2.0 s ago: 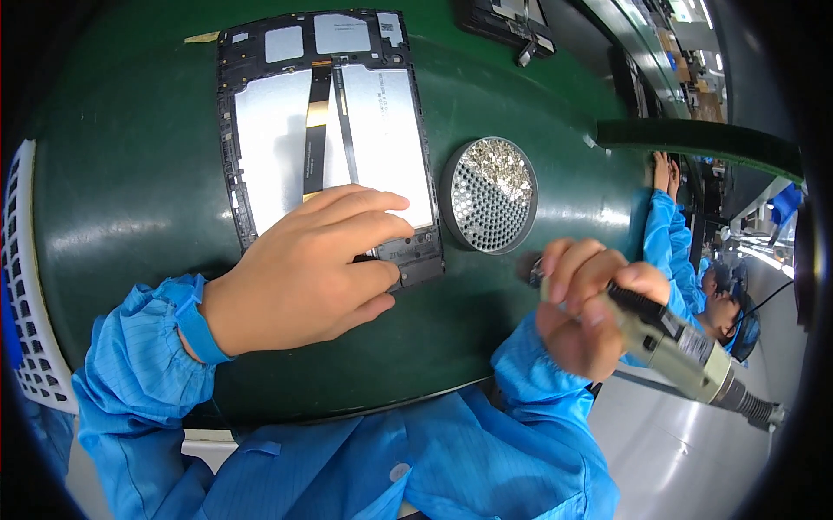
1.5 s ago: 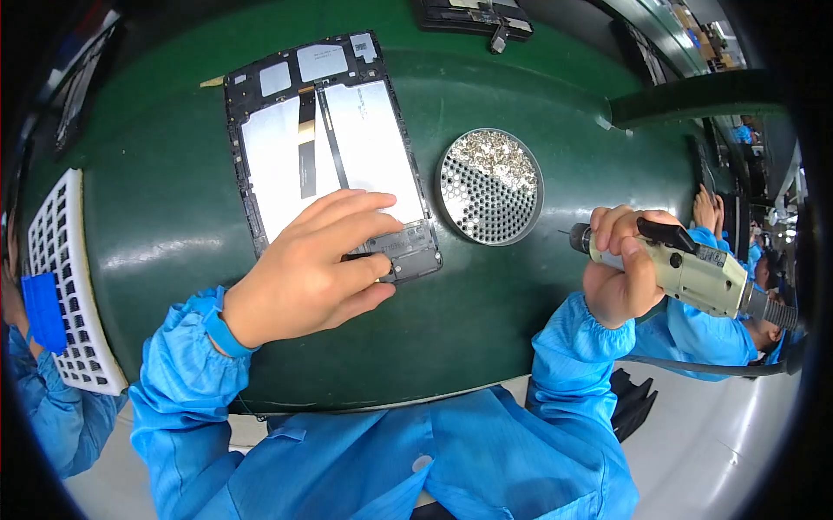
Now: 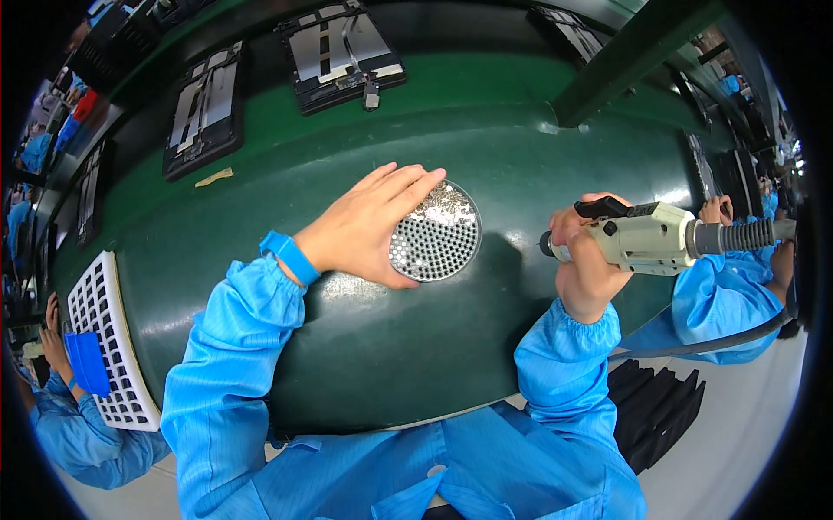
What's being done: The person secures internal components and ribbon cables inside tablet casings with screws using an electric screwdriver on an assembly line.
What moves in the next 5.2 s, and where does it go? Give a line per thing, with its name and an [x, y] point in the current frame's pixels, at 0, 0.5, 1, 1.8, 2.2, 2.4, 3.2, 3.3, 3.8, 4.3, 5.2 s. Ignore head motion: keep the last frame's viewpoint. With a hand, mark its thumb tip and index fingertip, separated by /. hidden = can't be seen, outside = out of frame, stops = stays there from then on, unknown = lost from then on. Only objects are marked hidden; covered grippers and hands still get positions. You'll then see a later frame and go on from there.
electric screwdriver: [644, 239] [643, 241] [616, 240] [621, 227] [619, 231] [620, 232] [618, 244] [590, 242] [462, 211] [458, 214] [411, 295]
open tablet casing: [338, 55] [338, 55] [302, 46] [260, 291] [263, 301] [263, 295] [263, 267] [262, 257] [278, 233] [281, 232] [296, 231]
left hand: [408, 276]/[443, 176] [363, 150]/[337, 92] [291, 98]/[297, 63] [309, 343]/[308, 305] [348, 346]/[355, 331] [345, 342]/[354, 329] [353, 341]/[359, 320] [357, 336]/[365, 315] [361, 330]/[371, 315] [363, 329]/[376, 314] [375, 324]/[385, 305]
right hand: [576, 229]/[592, 193] [581, 229]/[598, 197] [565, 234]/[584, 203] [559, 223]/[570, 191] [558, 229]/[568, 198] [557, 229]/[567, 198] [552, 240]/[562, 190] [522, 242]/[534, 184] [416, 235]/[435, 174] [416, 236]/[434, 181] [397, 321]/[406, 269]

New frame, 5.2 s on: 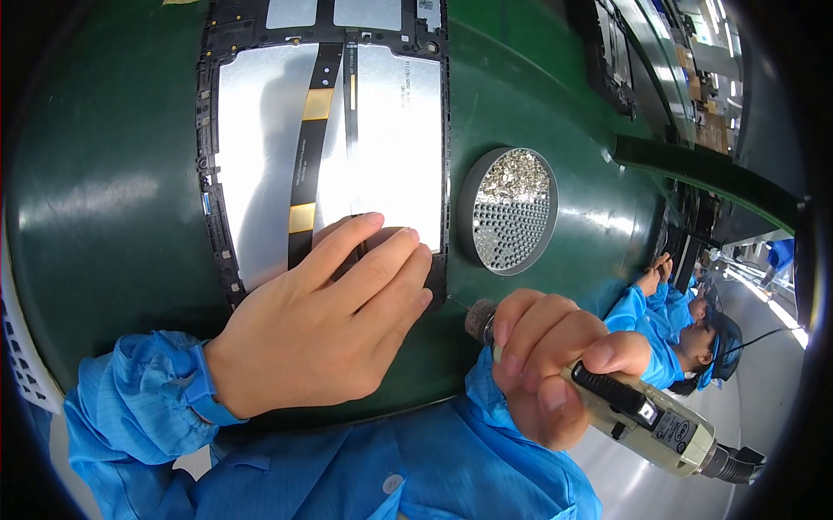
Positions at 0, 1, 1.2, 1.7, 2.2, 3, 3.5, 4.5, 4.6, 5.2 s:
electric screwdriver: [625, 406] [656, 320] [654, 303] [652, 305] [582, 479] [547, 484] [564, 478] [643, 354] [644, 356] [647, 347]
open tablet casing: [325, 143] [330, 138] [336, 138] [333, 140] [292, 150] [284, 158] [280, 158] [331, 162] stops
left hand: [390, 319]/[409, 294] [392, 311]/[411, 292] [393, 307]/[413, 290] [385, 316]/[399, 299] [357, 333]/[370, 317] [362, 327]/[370, 307] [364, 332]/[377, 311] [328, 325]/[345, 319] [328, 325]/[344, 319] [321, 337]/[332, 327]
right hand: [553, 405]/[606, 357] [606, 298]/[659, 249] [588, 267]/[636, 221] [571, 260]/[628, 220] [479, 453]/[578, 426] [458, 448]/[521, 413] [473, 448]/[546, 409] [604, 344]/[657, 301] [605, 344]/[657, 301] [613, 336]/[660, 292]

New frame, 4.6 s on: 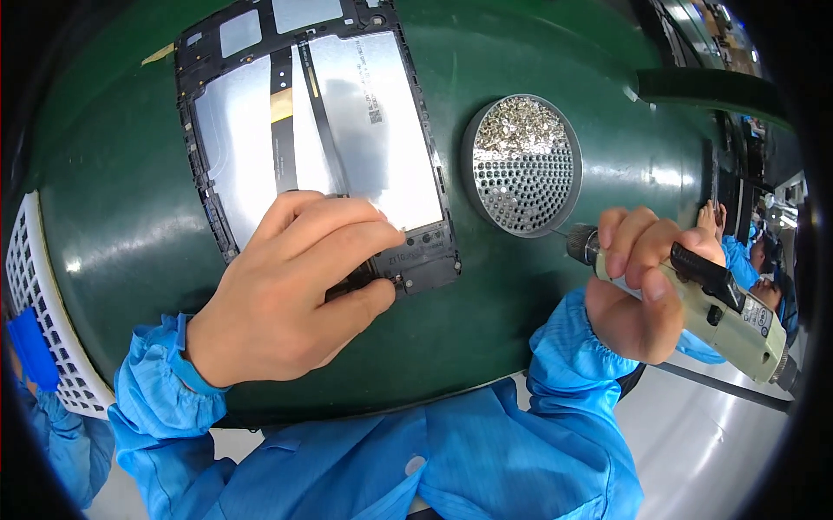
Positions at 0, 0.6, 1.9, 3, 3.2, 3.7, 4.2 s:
electric screwdriver: [699, 302] [701, 290] [691, 237] [713, 226] [712, 227] [711, 236] [719, 240]
open tablet casing: [312, 143] [313, 143] outside stops
open tablet casing: hidden hidden outside [341, 260] [330, 266] [344, 237] [327, 206]
left hand: [355, 303]/[366, 294] [349, 316]/[353, 303] outside [307, 323]/[330, 270] [377, 333]/[407, 310] [392, 323]/[408, 309] [371, 317]/[395, 300]
right hand: [652, 291]/[703, 229] [662, 281]/[705, 218] [650, 202]/[675, 189] [668, 193]/[684, 172] [666, 197]/[682, 173] [664, 201]/[683, 178] [675, 209]/[690, 172]

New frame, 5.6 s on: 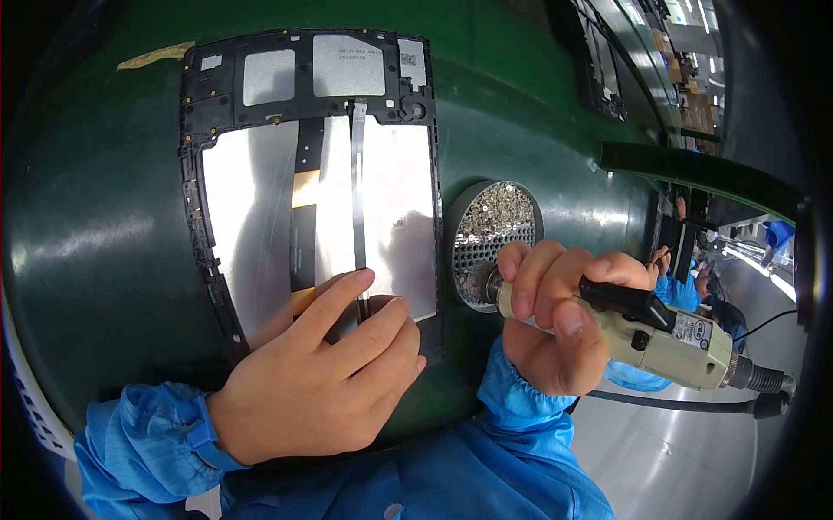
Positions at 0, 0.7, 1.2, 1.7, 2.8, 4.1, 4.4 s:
electric screwdriver: [640, 331] [642, 333] [641, 342] [601, 453] [586, 449] [641, 352] [583, 494]
left hand: [394, 369]/[412, 360] [398, 369]/[415, 358] [398, 369]/[416, 359] [393, 366]/[410, 351] [394, 367]/[404, 351] [381, 362]/[392, 352] [373, 368]/[368, 366]
right hand: [569, 315]/[610, 257] [574, 318]/[616, 258] [569, 323]/[615, 265] [565, 463]/[612, 421] [529, 445]/[570, 409] [585, 328]/[636, 277] [509, 483]/[567, 458]

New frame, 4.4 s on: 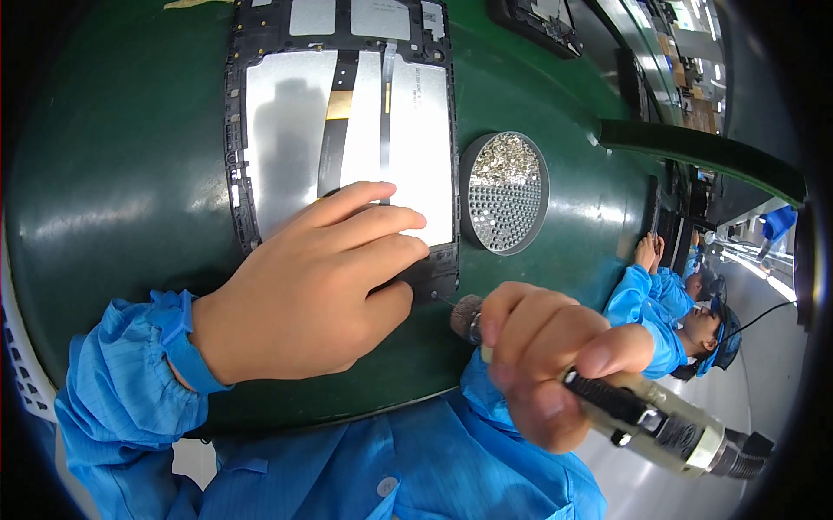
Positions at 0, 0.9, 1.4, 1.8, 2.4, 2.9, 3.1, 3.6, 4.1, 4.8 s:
electric screwdriver: [622, 403] [574, 447] [658, 369] [653, 338] [647, 336] [644, 326] [649, 320] [637, 304] [638, 298] [636, 311]
open tablet casing: [345, 140] [320, 155] [360, 182] [435, 191] [466, 198] [437, 189] [431, 175] outside hidden hidden
open tablet casing: [538, 22] [538, 22] [538, 22] [538, 22] [538, 22] [538, 22] [538, 22] [538, 22] outside [556, 185]
left hand: [385, 306]/[380, 302] [380, 313]/[365, 308] [394, 305]/[389, 293] [368, 307]/[391, 295] [376, 313]/[383, 302] [354, 314]/[386, 295] [352, 310]/[391, 290] [259, 154]/[283, 107] outside [237, 202]/[276, 132]
right hand: [540, 402]/[601, 359] [474, 411]/[533, 384] [608, 352]/[655, 315] [618, 323]/[653, 290] [608, 319]/[643, 290] [606, 308]/[637, 281] [604, 297]/[633, 272] [593, 283]/[620, 261] [599, 271]/[627, 255] [600, 284]/[632, 271]

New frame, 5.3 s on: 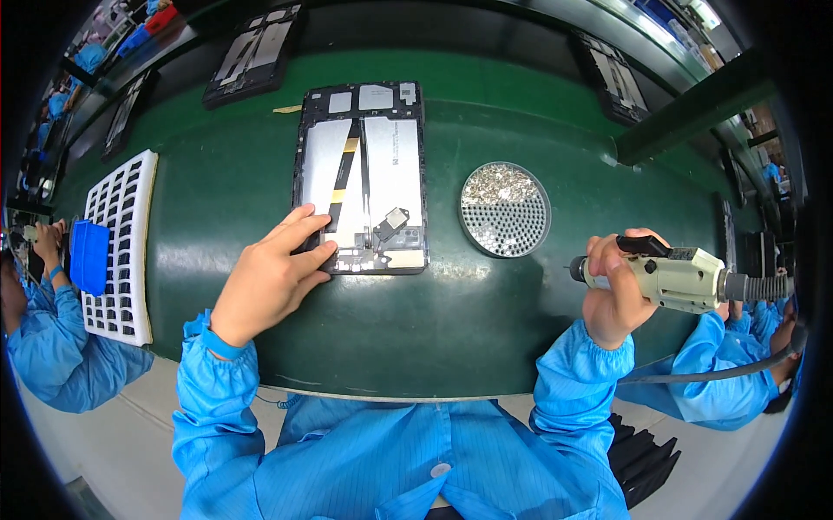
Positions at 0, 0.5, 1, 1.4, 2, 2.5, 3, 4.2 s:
electric screwdriver: [670, 278] [668, 274] [666, 274] [673, 269] [587, 187] [560, 181] [566, 199] [508, 201]
open tablet casing: [362, 179] [364, 177] [362, 173] [359, 170] [373, 166] [382, 175] [381, 174] [391, 178]
left hand: [317, 278]/[331, 244] [369, 248]/[365, 217] [384, 279]/[399, 252] [374, 279]/[397, 249] [405, 271]/[429, 261] [413, 268]/[435, 259] [415, 268]/[435, 256] [428, 266]/[445, 255]
right hand: [615, 258]/[635, 230] [612, 255]/[630, 228] [609, 258]/[629, 229] [617, 255]/[639, 220] [523, 202]/[550, 162] [530, 206]/[533, 156] [542, 213]/[567, 163] [474, 231]/[496, 196]

